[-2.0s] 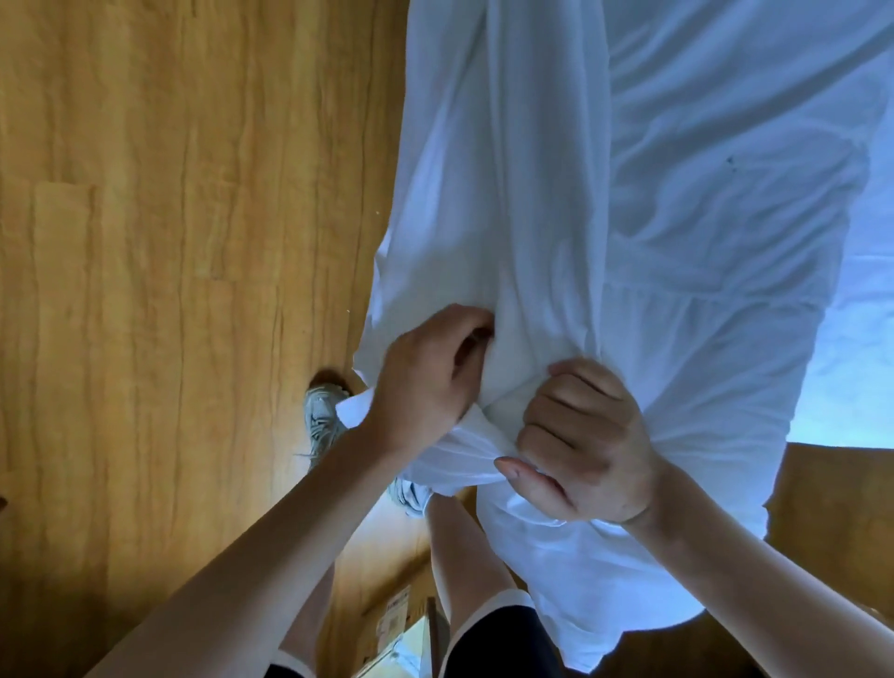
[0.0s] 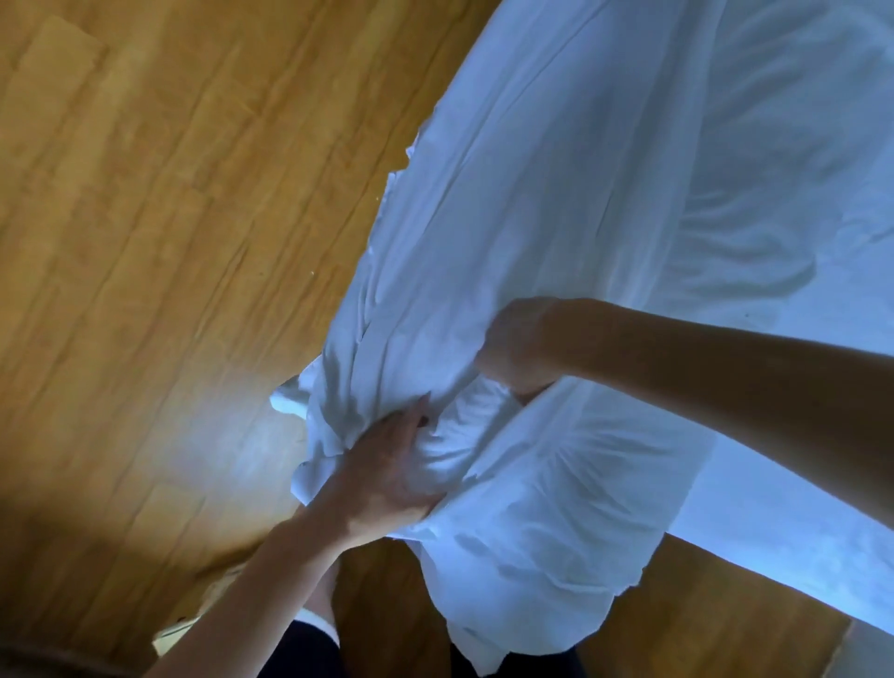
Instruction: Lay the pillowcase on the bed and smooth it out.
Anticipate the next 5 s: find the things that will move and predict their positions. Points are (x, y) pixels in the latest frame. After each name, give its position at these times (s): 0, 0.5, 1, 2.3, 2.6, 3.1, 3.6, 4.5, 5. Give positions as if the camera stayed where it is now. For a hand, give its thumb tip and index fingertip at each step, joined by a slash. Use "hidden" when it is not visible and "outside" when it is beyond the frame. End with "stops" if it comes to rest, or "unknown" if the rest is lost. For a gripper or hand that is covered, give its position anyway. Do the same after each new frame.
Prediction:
white duvet with cover: (587, 266) (645, 274) (657, 278) (664, 259) (657, 267) (664, 279) (699, 276) (642, 285) (633, 256)
left hand: (456, 496)/(426, 390) (457, 457)/(443, 376) (527, 449)/(525, 402) (412, 340)/(419, 331) (599, 341)/(557, 296) (510, 301)/(497, 328) (465, 310)/(462, 295) (374, 360)/(377, 369) (341, 382)/(334, 371)
right hand: (515, 386)/(521, 385) (652, 382)/(684, 354) (623, 504)/(639, 442) (621, 443)/(672, 418) (592, 338)/(613, 344) (565, 357)/(587, 366) (760, 414)/(754, 474) (649, 302)/(646, 290) (592, 272)/(577, 282)

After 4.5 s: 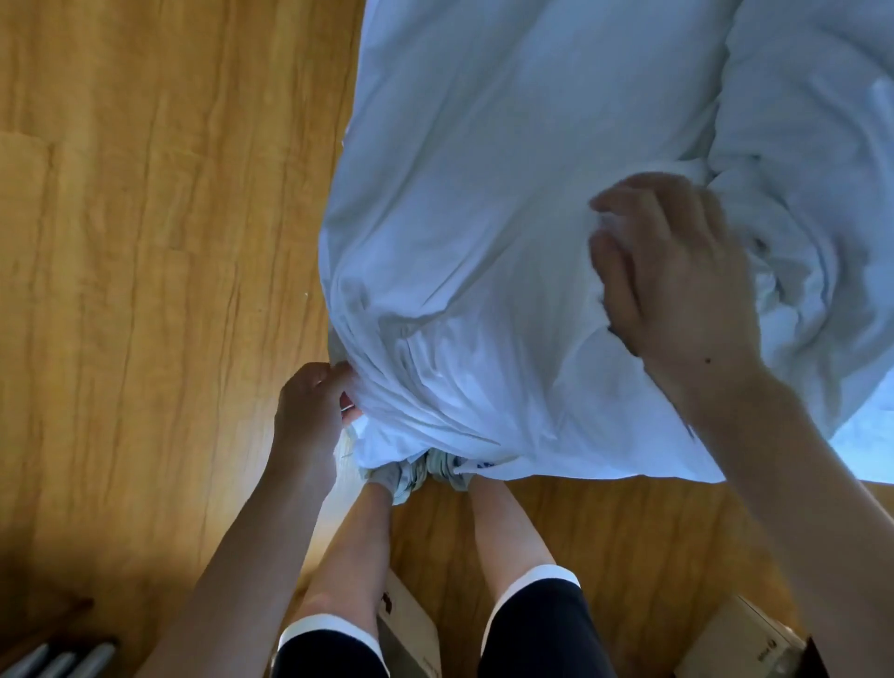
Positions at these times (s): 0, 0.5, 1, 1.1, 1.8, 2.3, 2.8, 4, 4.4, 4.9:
white duvet with cover: (601, 210) (588, 181) (571, 178) (567, 181) (615, 191) (748, 186) (764, 173) (722, 19) stops
left hand: (353, 373)/(359, 382) (339, 400)/(332, 391) (328, 342)/(356, 340) (295, 307)/(346, 301) (393, 249)/(399, 211) (464, 272)/(462, 237) (561, 209)/(535, 210) (720, 435)/(647, 355) unknown
right hand: (607, 229)/(606, 215) (535, 214)/(529, 229) (523, 213)/(514, 222) (522, 216)/(514, 223) (609, 195)/(626, 165) outside (845, 230)/(852, 241) outside/(871, 372) unknown

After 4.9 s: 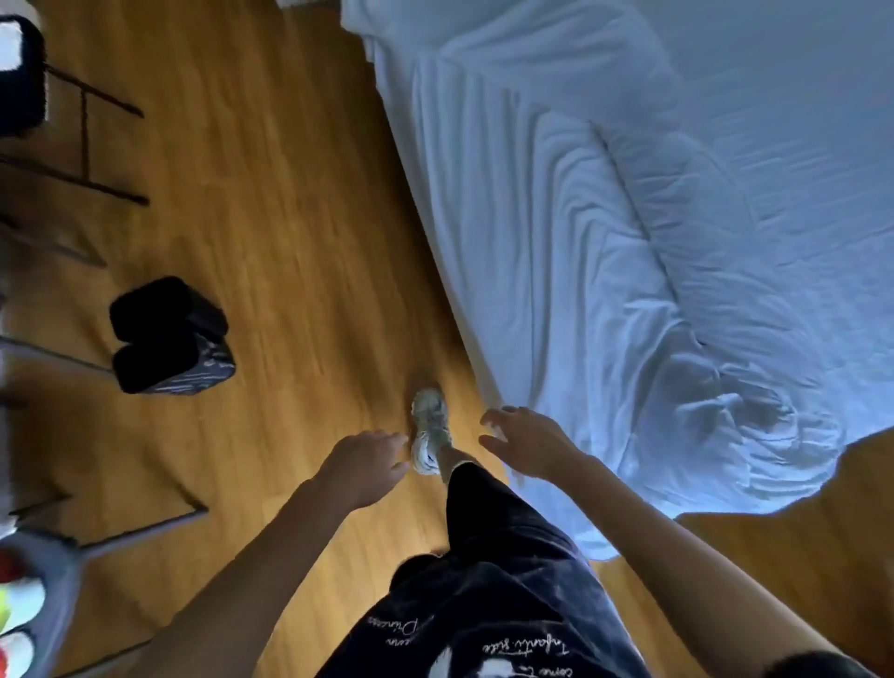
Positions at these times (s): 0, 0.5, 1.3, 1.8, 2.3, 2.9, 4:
white duvet with cover: (601, 238) (601, 238) (601, 238) (601, 238) (601, 238) (601, 238) outside
left hand: (409, 457)/(405, 432) (269, 195)/(270, 191) outside outside outside outside outside
right hand: (480, 436)/(481, 421) (353, 199)/(360, 208) outside outside outside outside outside

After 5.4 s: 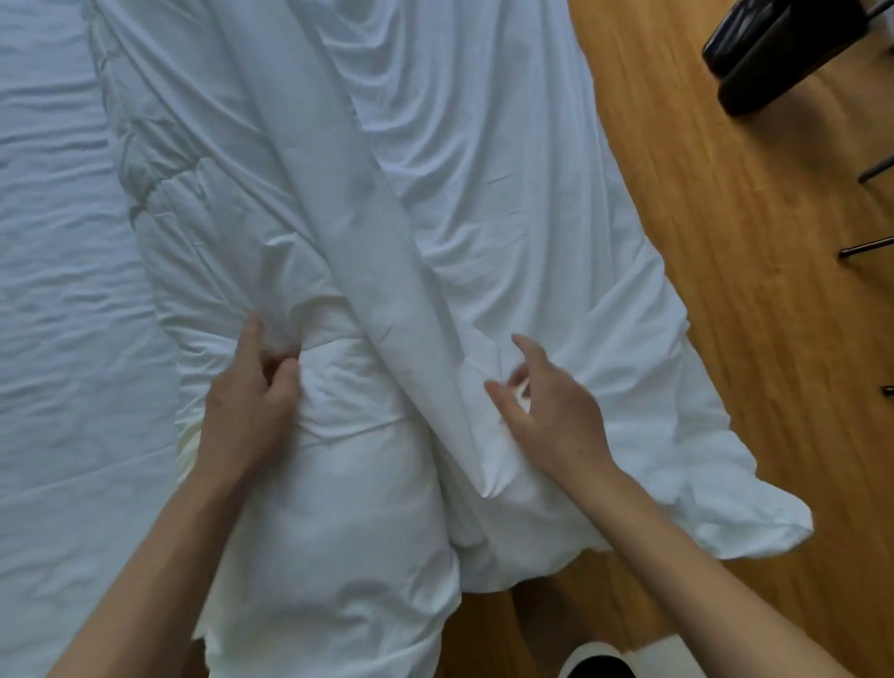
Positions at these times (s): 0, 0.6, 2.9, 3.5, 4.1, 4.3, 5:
white duvet with cover: (405, 287) (412, 308) (533, 267) (522, 275) (509, 284) (516, 285) (504, 256)
left hand: (296, 361)/(263, 307) (297, 415)/(215, 383) (616, 315)/(592, 283) unknown
right hand: (483, 379)/(513, 327) (558, 385)/(586, 409) unknown

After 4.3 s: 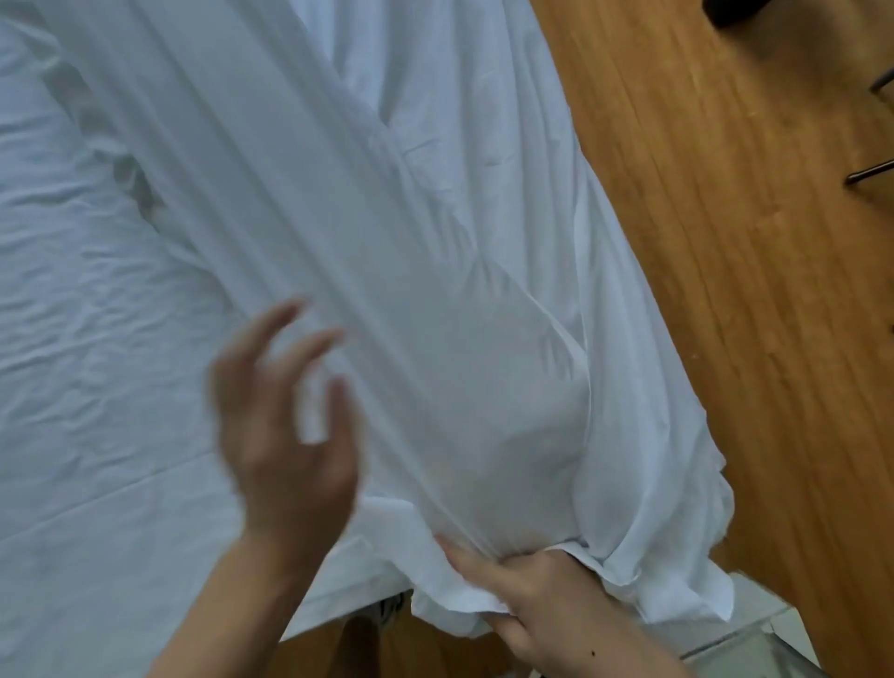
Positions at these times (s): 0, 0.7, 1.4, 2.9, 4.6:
white duvet with cover: (433, 287) (447, 241) (433, 251) (453, 268) (379, 286)
left hand: (323, 361)/(325, 315) (503, 366)/(490, 337) (505, 375)/(487, 326) (495, 394)/(474, 350) (317, 515)/(278, 559)
right hand: (479, 624)/(426, 532) (676, 505)/(668, 495) (684, 464)/(675, 465) (554, 395)/(541, 380) (555, 425)/(550, 411)

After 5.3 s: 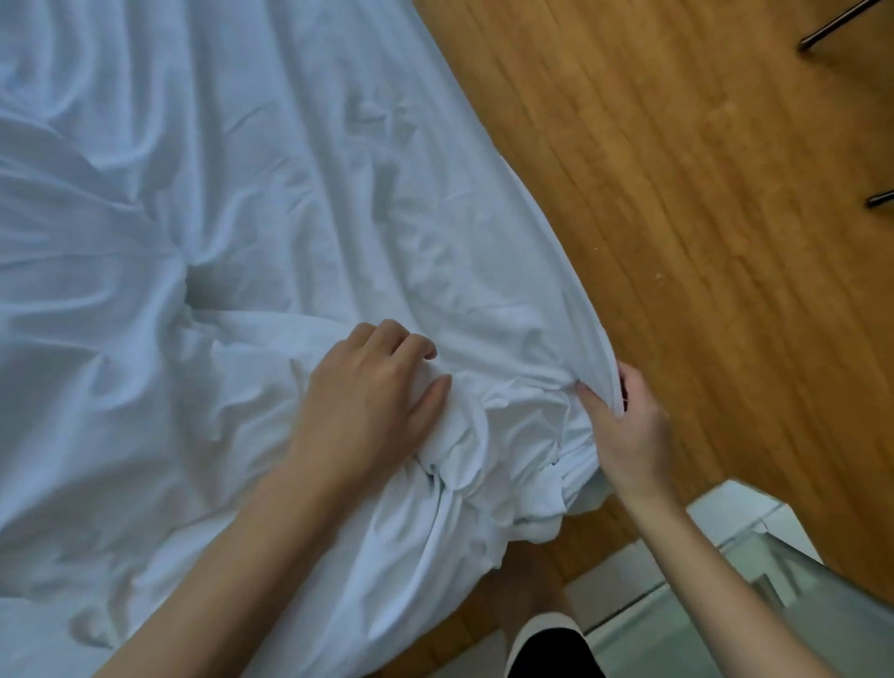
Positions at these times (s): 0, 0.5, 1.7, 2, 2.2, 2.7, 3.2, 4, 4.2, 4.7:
white duvet with cover: (293, 308) (323, 308) (376, 321) (402, 323) (416, 327) (373, 292) (263, 328) (106, 388) (97, 360) outside
left hand: (441, 371)/(422, 361) (526, 391)/(531, 369) (542, 389)/(557, 346) (544, 378)/(556, 335) (520, 354)/(543, 322) (462, 342)/(439, 344) (305, 467)/(258, 433) (3, 554)/outside (136, 536)/(133, 473) outside
right hand: (574, 378)/(596, 359) (590, 453)/(602, 416) (610, 422)/(612, 407) (630, 459)/(600, 435) (638, 462)/(633, 417) (662, 387)/(669, 325) (450, 370)/(450, 357) (376, 400)/(406, 382) (202, 328)/(220, 280) (202, 375)/(223, 319)

